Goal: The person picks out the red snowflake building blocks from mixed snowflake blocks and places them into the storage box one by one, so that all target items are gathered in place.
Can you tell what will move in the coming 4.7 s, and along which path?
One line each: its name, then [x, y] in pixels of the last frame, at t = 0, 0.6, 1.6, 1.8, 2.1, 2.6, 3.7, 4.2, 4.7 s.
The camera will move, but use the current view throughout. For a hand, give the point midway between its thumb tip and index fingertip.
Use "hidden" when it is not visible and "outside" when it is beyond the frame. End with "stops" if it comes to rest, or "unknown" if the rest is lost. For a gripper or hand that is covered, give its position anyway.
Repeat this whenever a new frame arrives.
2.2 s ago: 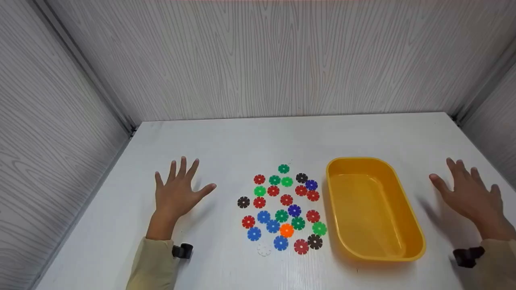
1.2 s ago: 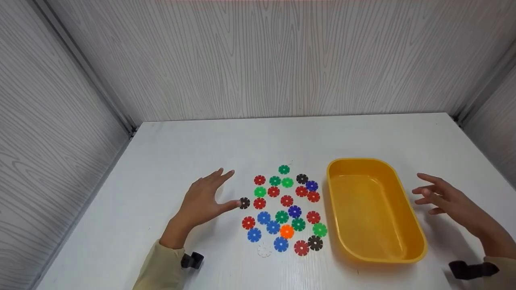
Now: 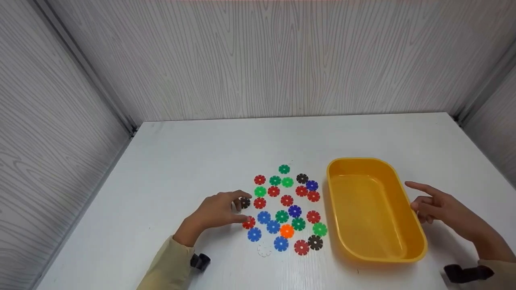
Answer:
red snowflake block: [249, 223] [249, 223] [248, 223] [248, 223] [247, 223] [248, 223] [254, 215] [262, 204] [278, 202]
left hand: [247, 205] [246, 216] [245, 220] [245, 220] [244, 219] [245, 221] [253, 211] [259, 200] [275, 199]

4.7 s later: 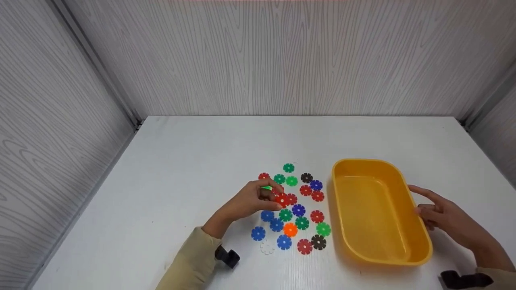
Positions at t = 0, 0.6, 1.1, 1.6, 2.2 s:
red snowflake block: [282, 201] [314, 204] [341, 208] [361, 212] [350, 234]
left hand: [279, 197] [310, 199] [337, 204] [356, 208] [359, 210]

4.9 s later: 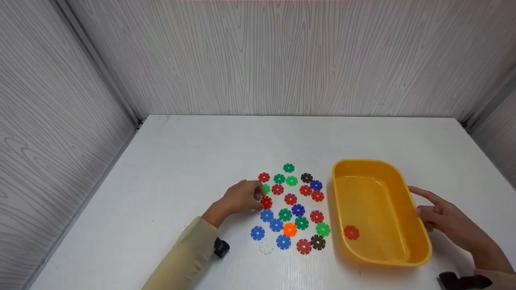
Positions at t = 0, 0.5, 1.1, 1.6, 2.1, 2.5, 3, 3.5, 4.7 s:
red snowflake block: [266, 203] [275, 206] [275, 206] [275, 207] [276, 208] [279, 209] [281, 205] [290, 199] [356, 190]
left hand: [261, 198] [264, 199] [272, 203] [272, 204] [273, 203] [277, 204] [279, 199] [286, 192] [350, 183]

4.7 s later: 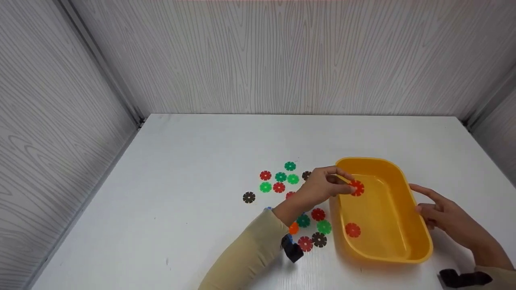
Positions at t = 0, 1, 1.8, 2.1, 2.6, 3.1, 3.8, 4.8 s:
red snowflake block: [356, 188] [346, 204] stops
red snowflake block: [306, 243] [306, 243] [306, 243] [305, 245] [305, 245] [306, 246] [308, 240] [316, 206]
left hand: [351, 181] [326, 202] [303, 240] [302, 242] [300, 242] [301, 240] [303, 233] [310, 202]

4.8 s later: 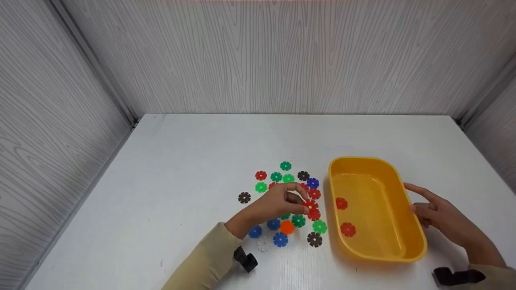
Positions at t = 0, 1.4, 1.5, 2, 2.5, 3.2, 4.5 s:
red snowflake block: [311, 206] [368, 202] [368, 210] [358, 230] stops
left hand: [305, 202] [362, 197] [364, 200] [348, 193] [323, 199] [312, 211] [312, 210]

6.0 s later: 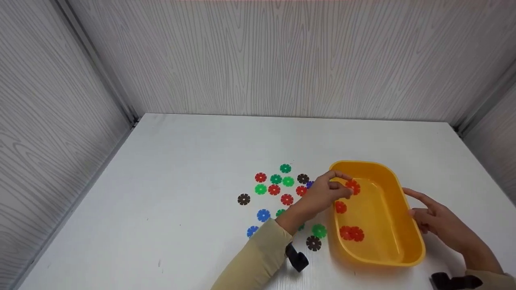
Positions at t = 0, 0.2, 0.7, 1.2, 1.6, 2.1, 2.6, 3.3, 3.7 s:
red snowflake block: [352, 187] [356, 189] [358, 195] [347, 217] stops
left hand: [349, 182] [353, 184] [355, 190] [358, 196] [338, 186] [321, 182] [315, 190] [312, 194] [311, 195]

